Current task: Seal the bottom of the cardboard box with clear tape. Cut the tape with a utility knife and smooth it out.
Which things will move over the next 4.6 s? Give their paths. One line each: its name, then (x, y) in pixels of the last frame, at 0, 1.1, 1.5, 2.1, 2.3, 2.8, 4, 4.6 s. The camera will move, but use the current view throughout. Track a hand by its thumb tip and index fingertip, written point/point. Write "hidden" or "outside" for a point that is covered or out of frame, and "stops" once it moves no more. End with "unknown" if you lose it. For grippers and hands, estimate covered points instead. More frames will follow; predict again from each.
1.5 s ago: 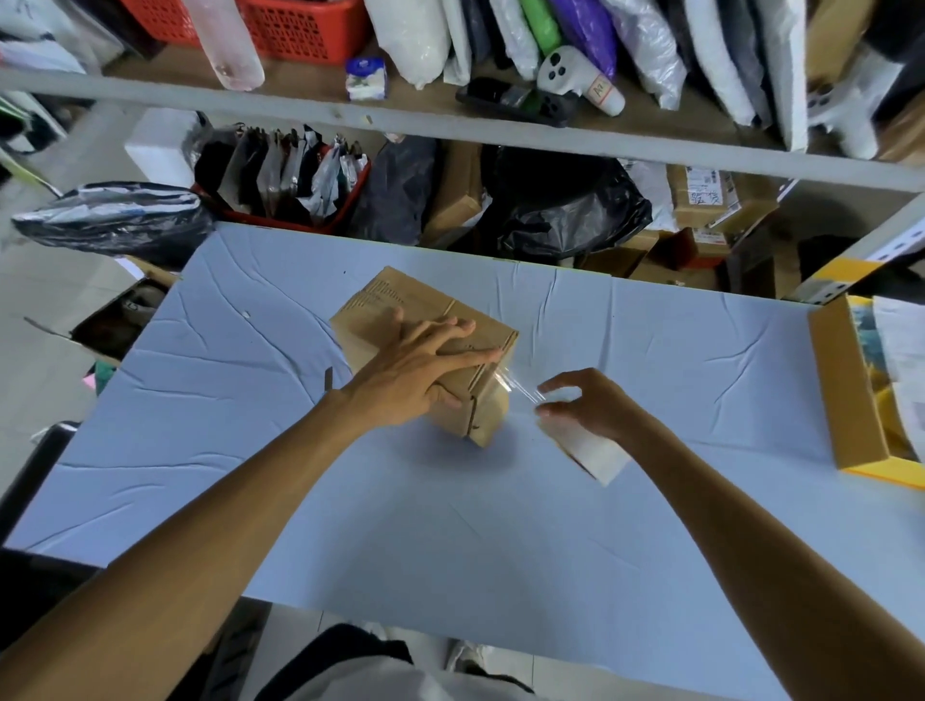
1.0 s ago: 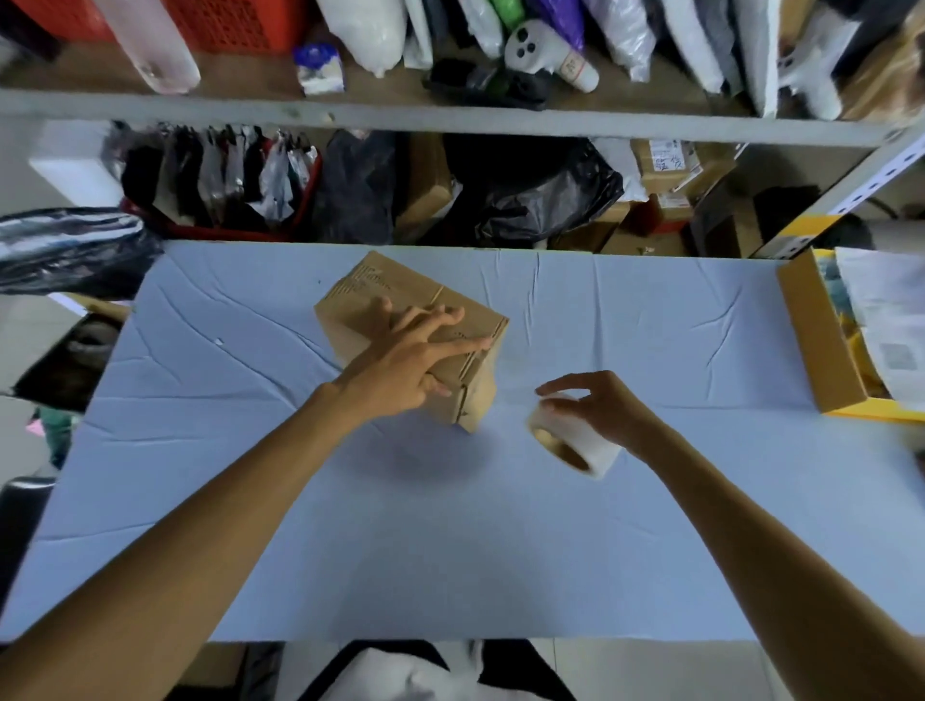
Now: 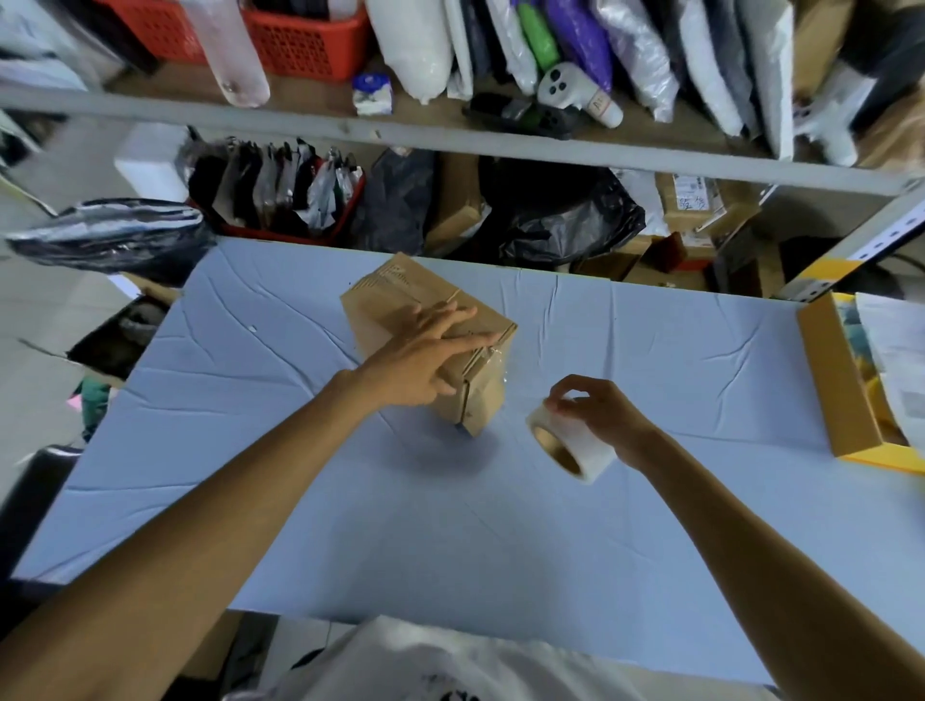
roll of clear tape: (571, 441) (564, 436) (565, 440) (571, 431) (571, 433) (573, 431) (598, 439) (596, 455)
blue utility knife: hidden (363, 416) (454, 452) (481, 364) (484, 364) (493, 362) (493, 370) (492, 370)
left hand: (454, 389)/(494, 325) (355, 426)/(357, 422) (464, 448)/(457, 455) (495, 358)/(486, 366) (498, 361)/(487, 370) (497, 364)/(492, 366) (494, 382)/(490, 382) (495, 383)/(495, 381)
right hand: (546, 404)/(547, 405) (536, 401)/(544, 402) (534, 394)/(541, 401) (542, 386)/(547, 393) (539, 387)/(546, 393) (540, 386)/(547, 392) (574, 431)/(585, 433) (567, 451)/(576, 445)

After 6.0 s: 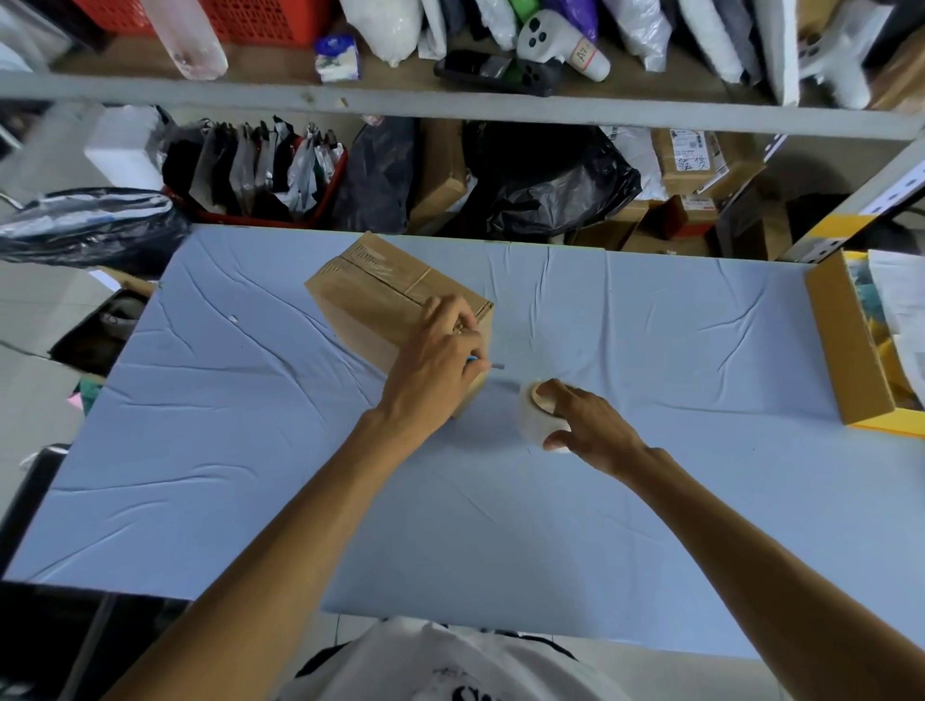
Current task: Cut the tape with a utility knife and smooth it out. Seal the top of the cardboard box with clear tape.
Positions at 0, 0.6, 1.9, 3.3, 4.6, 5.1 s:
roll of clear tape: (545, 415) (555, 407) (565, 404) (555, 410) (556, 301) (554, 341)
blue utility knife: (476, 360) (451, 454) (432, 455) stops
left hand: (480, 359)/(471, 364) (468, 458)/(451, 451) (476, 346)/(474, 305) (481, 410)/(492, 305) (509, 289)/(507, 289) (509, 288)/(498, 293)
right hand: (549, 440)/(545, 395) (557, 439)/(549, 393) (467, 361)/(490, 370) (555, 463)/(551, 423) (533, 335)/(546, 331) (535, 328)/(550, 333)

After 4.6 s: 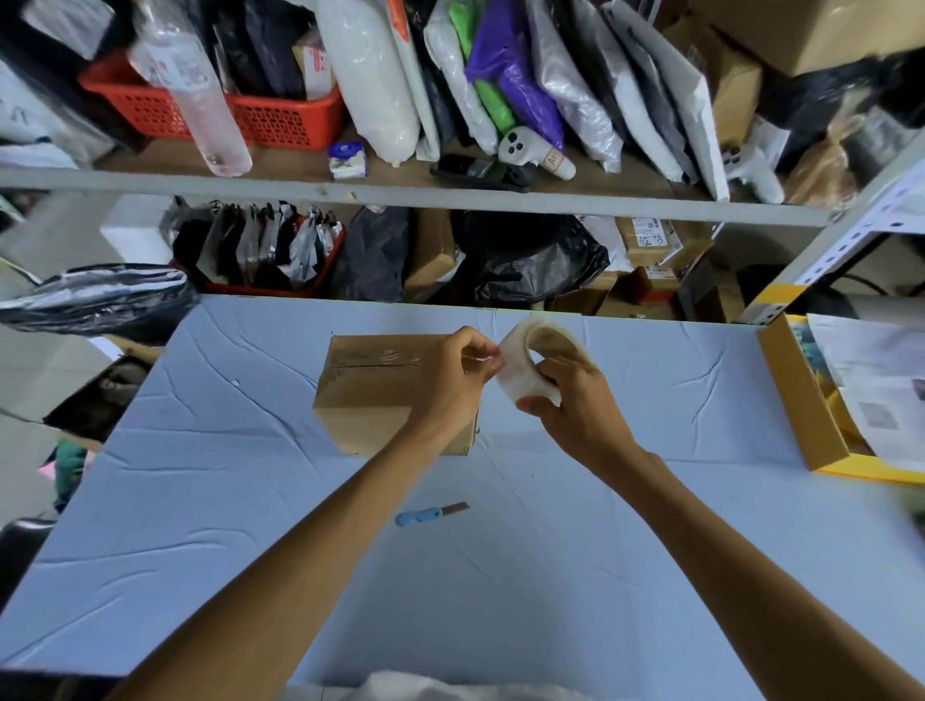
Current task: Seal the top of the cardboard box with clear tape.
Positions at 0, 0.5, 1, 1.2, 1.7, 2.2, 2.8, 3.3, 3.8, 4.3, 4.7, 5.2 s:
roll of clear tape: (543, 364) (543, 398) (548, 416) (549, 462) (521, 449) (502, 454) (486, 442) (481, 443) (484, 441) (486, 444) stops
left hand: (501, 354)/(499, 353) (502, 353)/(492, 357) (497, 328)/(485, 329) (484, 332)/(471, 332) (474, 314)/(466, 315) (487, 323)/(473, 317) (479, 331)/(467, 320) (477, 333)/(466, 322) (474, 330)/(473, 286) (479, 336)/(485, 336) (491, 339)/(486, 338) (493, 343)/(481, 343)
right hand: (524, 394)/(535, 390) (526, 387)/(539, 392) (533, 399)/(535, 408) (518, 408)/(537, 432) (498, 400)/(523, 423) (489, 397)/(499, 441) (476, 392)/(483, 433) (466, 389)/(474, 434) (464, 381)/(476, 431) (470, 385)/(490, 424) stops

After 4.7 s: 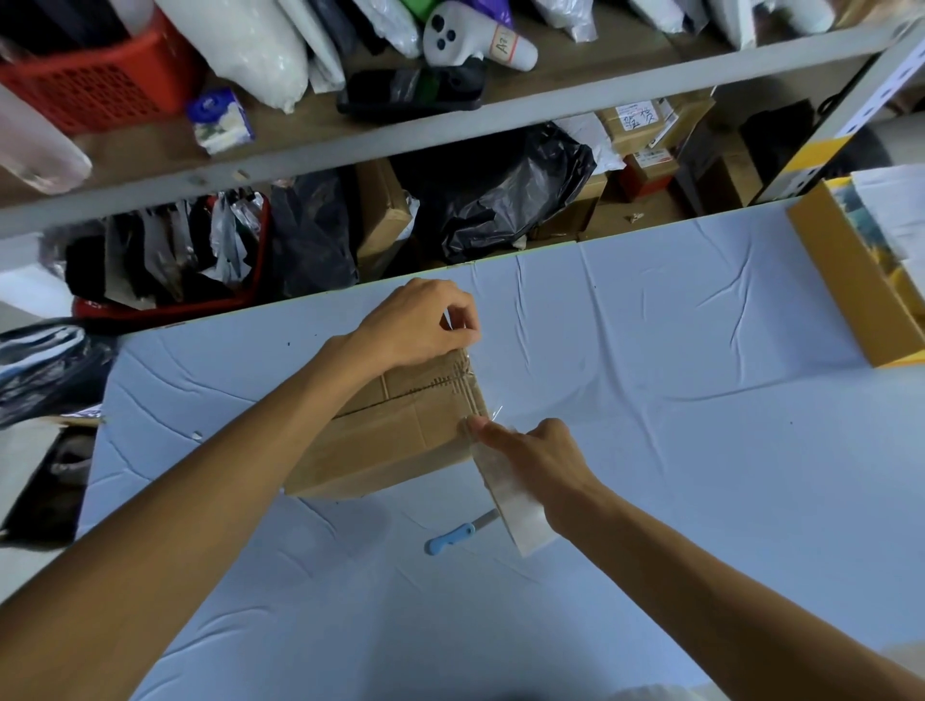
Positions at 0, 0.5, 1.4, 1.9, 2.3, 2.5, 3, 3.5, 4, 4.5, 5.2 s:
brown cardboard box: (383, 416) (383, 423) (382, 434) (384, 395) (380, 393) (381, 396) (372, 414) (381, 418) (375, 415) (369, 411) (365, 408)
roll of clear tape: (513, 491) (516, 495) (516, 484) (509, 447) (503, 449) (508, 449) (533, 452) (573, 462) (584, 486) (567, 483) (564, 500)
left hand: (481, 332)/(475, 331) (486, 336)/(470, 339) (465, 370)/(473, 356) (479, 348)/(490, 346) (466, 351)/(481, 358) (466, 350)/(484, 361) (459, 366)/(467, 362) (470, 372)/(479, 366) (460, 358)/(469, 365) (450, 349)/(472, 362) (438, 357)/(461, 363)
right hand: (474, 406)/(510, 440) (474, 411)/(510, 448) (473, 400)/(516, 434) (470, 370)/(514, 403) (480, 417)/(492, 428) (488, 414)/(507, 433) (510, 424)/(521, 414) (514, 428)/(536, 407) (533, 422)/(534, 429) (529, 431)/(524, 424) (529, 455)/(524, 462)

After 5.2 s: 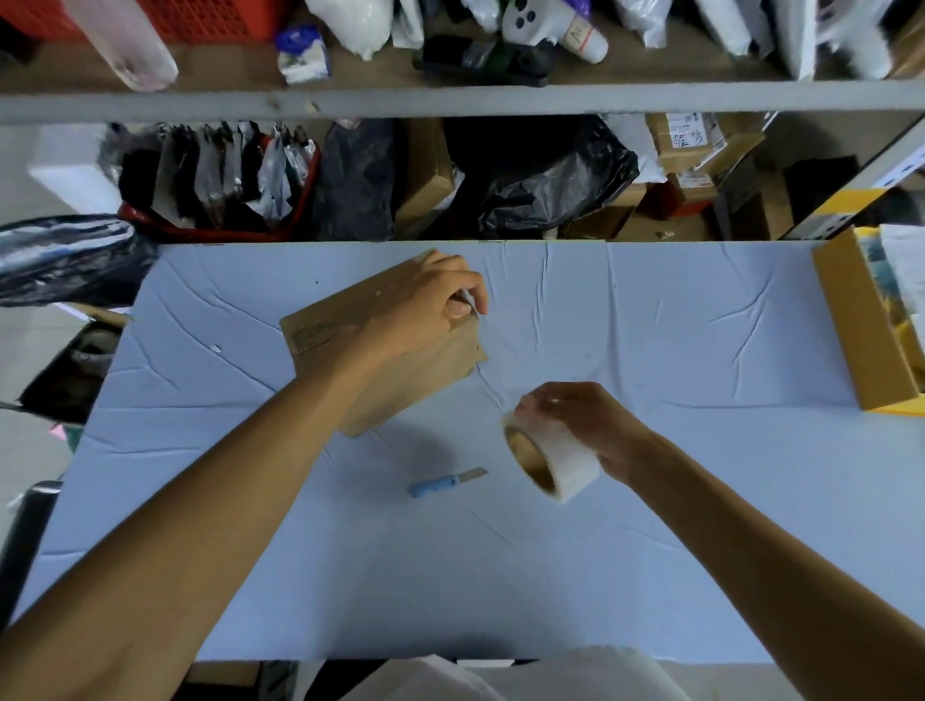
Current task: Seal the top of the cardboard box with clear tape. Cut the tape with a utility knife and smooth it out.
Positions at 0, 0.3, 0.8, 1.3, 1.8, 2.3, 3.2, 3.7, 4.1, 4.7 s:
roll of clear tape: (551, 452) (557, 460) (546, 465) (550, 462) (548, 458) (550, 459) (562, 461) (610, 493) (602, 496) (610, 473)
blue utility knife: (445, 483) (445, 483) (455, 479) (442, 423) (460, 350) (471, 344) (471, 359) (459, 360) stops
left hand: (460, 305)/(481, 315) (475, 323)/(486, 317) (466, 479)/(457, 462) (457, 422)/(449, 424) (473, 342)/(463, 348) (487, 340)/(475, 348) (481, 360)/(468, 367) (472, 366)/(456, 373) stops
right hand: (526, 408)/(521, 412) (524, 406)/(523, 409) (510, 404)/(509, 406) (504, 413)/(505, 412) (495, 406)/(503, 409) (496, 403)/(501, 409) (520, 415)/(519, 419) (564, 457)/(562, 466) (555, 456)/(552, 446) (554, 456)/(554, 398)

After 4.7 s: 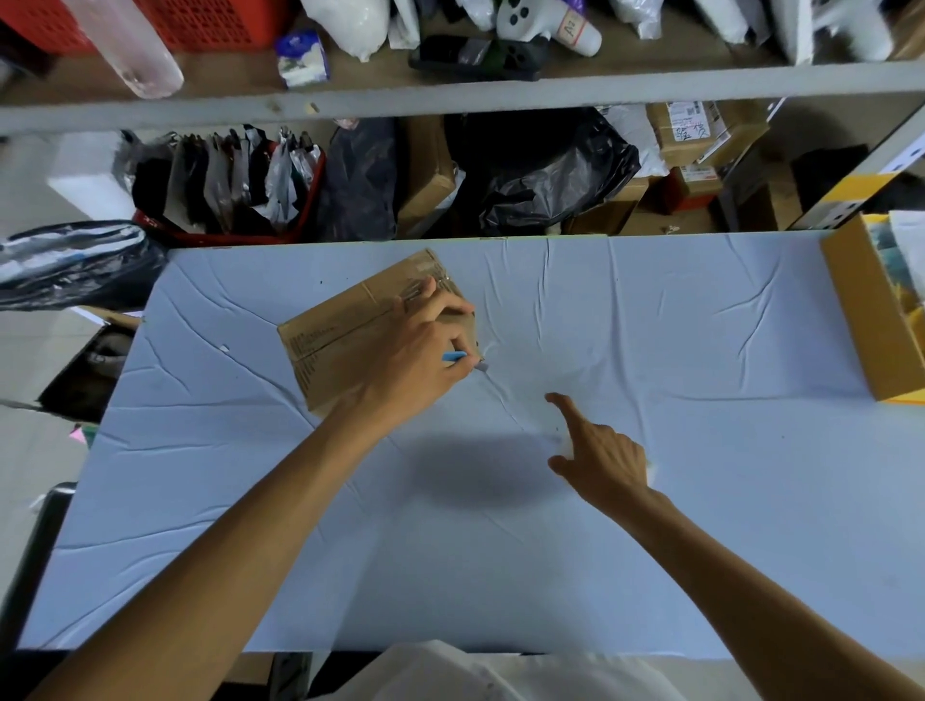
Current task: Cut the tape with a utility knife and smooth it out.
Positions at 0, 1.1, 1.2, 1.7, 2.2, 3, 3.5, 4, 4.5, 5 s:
brown cardboard box: (376, 334) (381, 339) (381, 339) (381, 339) (384, 339) (382, 337) (380, 339) (390, 347) (392, 338) (414, 354)
roll of clear tape: (608, 463) (558, 435) (558, 435) (546, 438) stops
blue utility knife: (458, 357) (447, 460) (453, 462) (438, 463) stops
left hand: (469, 359)/(457, 366) (466, 463)/(455, 463) (462, 465)/(450, 463) (473, 360)/(468, 362) (475, 330)/(474, 306) (471, 339)/(468, 314) (473, 327)/(465, 311) (406, 363)/(378, 267) (412, 318)/(363, 249) (380, 381)/(444, 279)
right hand: (555, 448)/(554, 391) (550, 480)/(550, 423) (550, 480)/(551, 423) (498, 329)/(515, 337) (489, 340)/(506, 333) (474, 323)/(472, 323) (457, 308)/(462, 311) (449, 301)/(474, 303) (362, 413)/(431, 315) (472, 392)/(445, 300)

